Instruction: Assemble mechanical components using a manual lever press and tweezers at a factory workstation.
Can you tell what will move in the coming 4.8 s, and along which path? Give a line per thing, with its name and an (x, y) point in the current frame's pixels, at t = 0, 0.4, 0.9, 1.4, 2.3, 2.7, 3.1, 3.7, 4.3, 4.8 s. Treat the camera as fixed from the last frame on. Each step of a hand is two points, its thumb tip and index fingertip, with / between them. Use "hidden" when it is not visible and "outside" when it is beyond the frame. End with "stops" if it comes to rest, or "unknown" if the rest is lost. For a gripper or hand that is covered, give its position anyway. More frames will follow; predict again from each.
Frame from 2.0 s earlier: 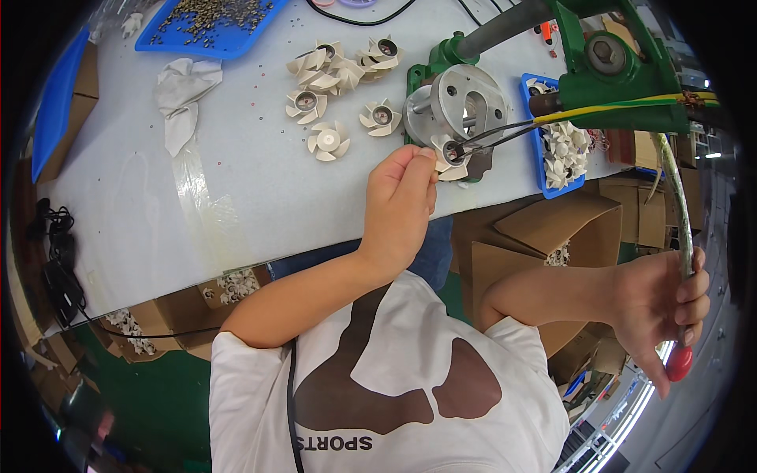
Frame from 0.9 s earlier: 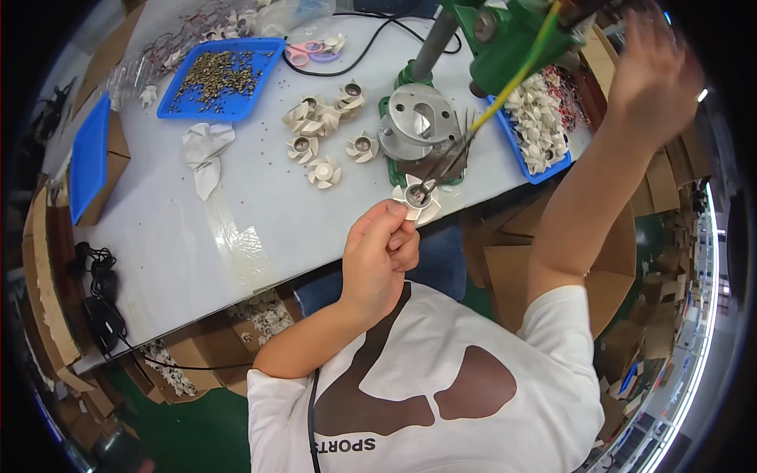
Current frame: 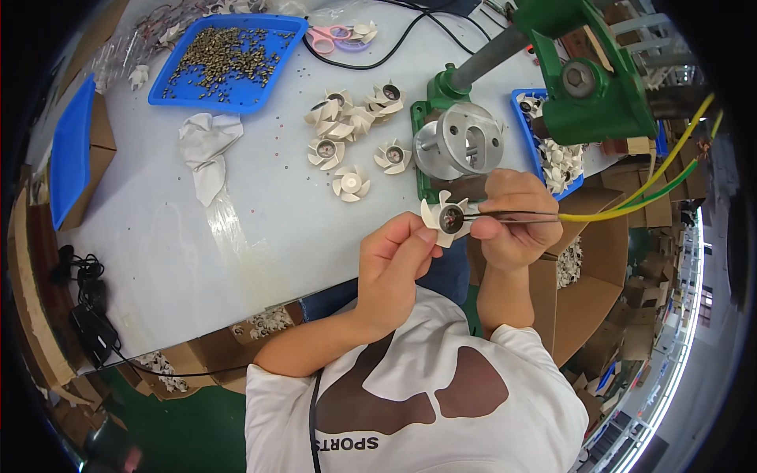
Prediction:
white plastic fan impeller: (447, 219) (398, 212) (353, 214) (389, 226) (291, 126) stops
white plastic fan impeller: hidden hidden hidden hidden hidden hidden (547, 125) (511, 200) (445, 216) (435, 216)
metal tweezer probes on yellow and green wires: (515, 216) (503, 224) (519, 196) (515, 182) stops
left hand: (425, 234)/(432, 245) (377, 223)/(388, 227) (342, 232)/(336, 251) (382, 240)/(381, 260) (303, 148)/(312, 155) (387, 157)/(396, 168) (405, 199)/(403, 201) (425, 218)/(429, 205) (443, 230)/(445, 199) (434, 227)/(432, 203)
right hand: (451, 231)/(480, 209) (477, 255)/(480, 205) (533, 227)/(511, 179) (533, 223)/(521, 173) (493, 198)/(493, 190) (489, 193)/(490, 191) (541, 129)/(553, 123) (525, 204)/(511, 195) (461, 211)/(445, 228) (452, 213)/(436, 227)

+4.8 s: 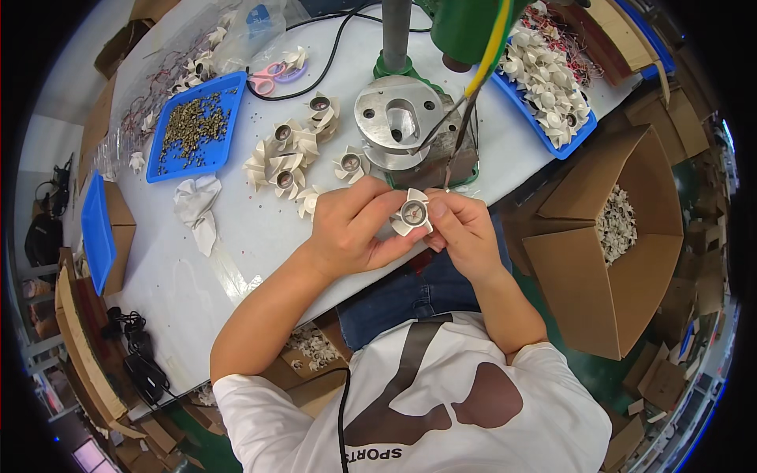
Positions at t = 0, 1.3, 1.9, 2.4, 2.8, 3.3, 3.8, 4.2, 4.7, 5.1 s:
white plastic fan impeller: (412, 213) (413, 223) (409, 214) (410, 215) (409, 217) (404, 216) (412, 209) (410, 201) (414, 207) (431, 200)
metal tweezer probes on yellow and green wires: (454, 132) (454, 132) (454, 132) (454, 132) (454, 132) (454, 132) (454, 132) (454, 132) (483, 162) (478, 157)
left hand: (416, 225)/(401, 199) (417, 241)/(396, 208) (409, 229)/(399, 205) (410, 228)/(400, 204) (405, 226)/(396, 203) (404, 226)/(394, 197) (410, 223)/(401, 197) (409, 215)/(395, 190) (418, 217)/(402, 194) (432, 215)/(410, 192)
right hand: (431, 204)/(418, 224) (429, 214)/(423, 242) (427, 206)/(423, 237) (424, 215)/(422, 232) (422, 223)/(419, 230) (418, 226)/(414, 226) (420, 228)/(418, 229) (459, 197)/(457, 181) (424, 211)/(425, 177) (413, 203)/(420, 180)

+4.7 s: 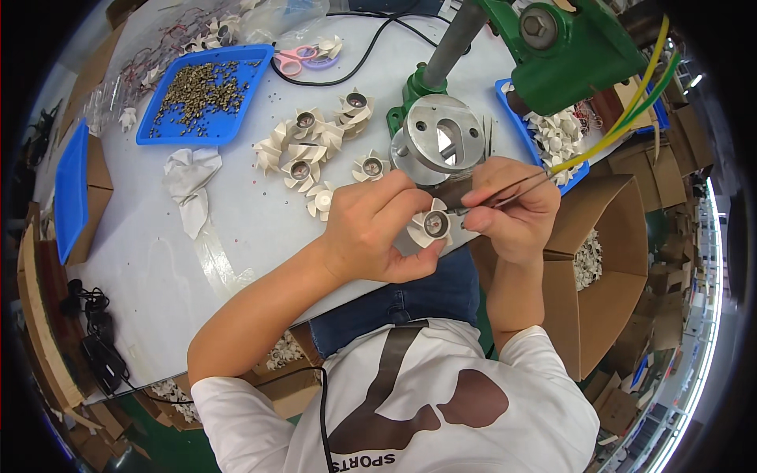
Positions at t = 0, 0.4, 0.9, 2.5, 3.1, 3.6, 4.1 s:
white plastic fan impeller: (433, 223) (452, 220) (446, 210) (450, 208) (447, 192) stops
metal press lever with red knob: hidden hidden hidden (683, 138) (655, 181) (672, 177) (679, 179)
metal tweezer probes on yellow and green wires: (505, 194) (502, 189) (496, 179) (478, 158) stops
left hand: (433, 233)/(426, 209) (449, 233)/(437, 209) (450, 225)/(435, 204) (445, 219)/(434, 193) (444, 202)/(431, 179) stops
right hand: (453, 230)/(462, 199) (447, 221)/(458, 202) (446, 214)/(457, 192) (726, 316)/(703, 253) (692, 280)/(654, 276) (715, 269)/(685, 276) (721, 274)/(697, 275)

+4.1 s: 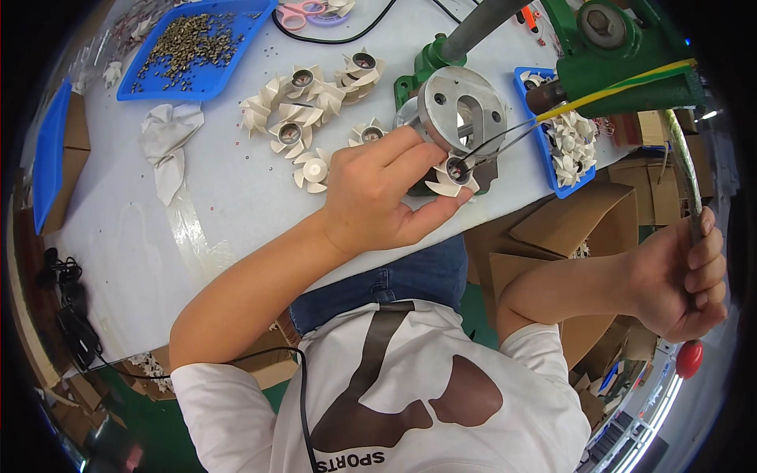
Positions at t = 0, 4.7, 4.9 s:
metal press lever with red knob: (693, 210) (720, 186) (715, 194)

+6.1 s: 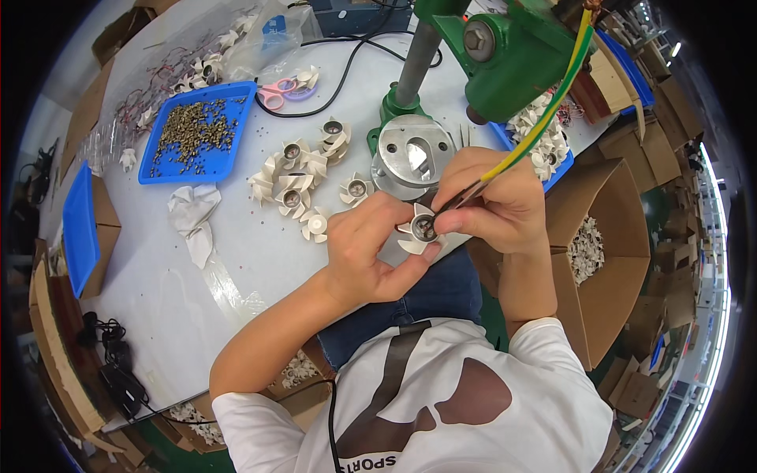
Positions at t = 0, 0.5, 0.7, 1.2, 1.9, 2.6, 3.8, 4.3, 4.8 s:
white plastic fan impeller: (422, 229) (428, 253) (436, 259) (435, 256) (421, 237) (275, 178) (276, 168) stops
white plastic fan impeller: hidden hidden hidden hidden hidden hidden (502, 166) (422, 242) (415, 240)
metal tweezer probes on yellow and green wires: (461, 197) (526, 201) (510, 173) (432, 152) stops
left hand: (427, 246)/(416, 225) (432, 266)/(426, 236) (439, 270)/(435, 239) (437, 266)/(429, 236) (421, 258)/(417, 234) (296, 172)/(277, 157) (361, 226)/(359, 219) (427, 269)/(419, 221) (424, 259)/(416, 221)
right hand: (434, 234)/(442, 213) (489, 215)/(498, 193) (497, 185)/(494, 171) (497, 168)/(487, 167) (484, 155)/(472, 156) (477, 157)/(466, 160) (494, 175)/(510, 162) (420, 259)/(431, 256) (422, 258)/(430, 248)

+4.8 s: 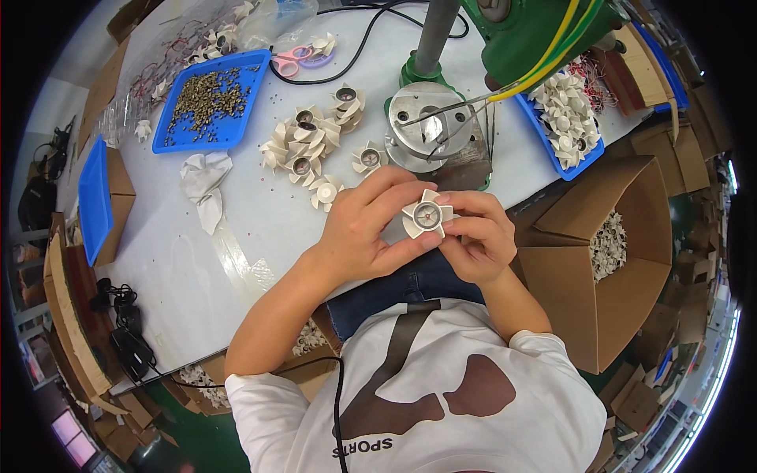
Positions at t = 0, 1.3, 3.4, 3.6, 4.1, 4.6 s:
white plastic fan impeller: (427, 215) (424, 202) (441, 187) (438, 181) stops
metal press lever with red knob: hidden hidden hidden (657, 165) (677, 162) (693, 157)
metal tweezer probes on yellow and green wires: (450, 118) (471, 169) (469, 148) stops
left hand: (435, 236)/(429, 196) (439, 221)/(407, 191) (458, 199)/(424, 181) (458, 192)/(424, 177) (456, 190)/(421, 178) (453, 190)/(426, 172)
right hand: (434, 235)/(442, 225) (432, 201)/(464, 187) unknown

